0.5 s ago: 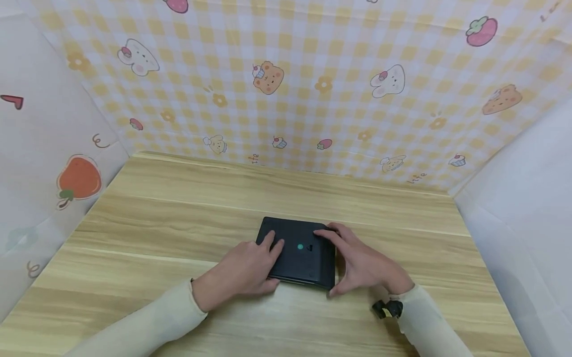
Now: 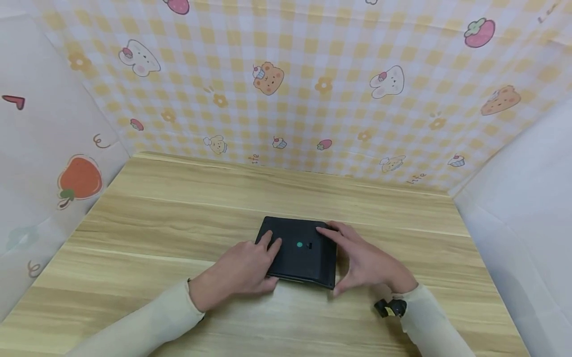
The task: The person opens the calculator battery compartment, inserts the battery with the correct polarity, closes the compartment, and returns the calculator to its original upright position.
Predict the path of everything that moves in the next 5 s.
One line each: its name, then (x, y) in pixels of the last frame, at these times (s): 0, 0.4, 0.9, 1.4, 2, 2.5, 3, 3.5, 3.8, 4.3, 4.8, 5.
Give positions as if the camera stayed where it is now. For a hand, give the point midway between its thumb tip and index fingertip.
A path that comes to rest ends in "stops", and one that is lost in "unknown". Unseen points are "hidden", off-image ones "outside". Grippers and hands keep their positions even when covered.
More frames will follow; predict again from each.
black and grey desktop calculator: (298, 251) (301, 247) (305, 238) (308, 224) (306, 215) (305, 217) (307, 221) (308, 224) (308, 227) stops
left hand: (274, 262) (272, 257) (270, 245) (268, 226) (260, 215) (264, 217) (264, 227) (270, 237) (271, 242) (269, 250) (270, 256) (270, 255)
right hand: (320, 261) (330, 237) (337, 226) (343, 222) (347, 222) (351, 214) (350, 207) (347, 206) (344, 206) (340, 204) (335, 203) (334, 203)

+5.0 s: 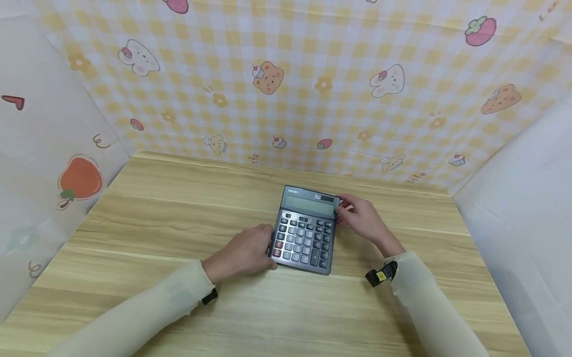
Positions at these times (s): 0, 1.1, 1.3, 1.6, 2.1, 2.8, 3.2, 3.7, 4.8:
left hand: (270, 255) (275, 252) (276, 251) (277, 250) (278, 251) (277, 248) stops
right hand: (334, 202) (331, 200) (331, 199) (330, 199) (330, 198) (334, 210) (334, 231) stops

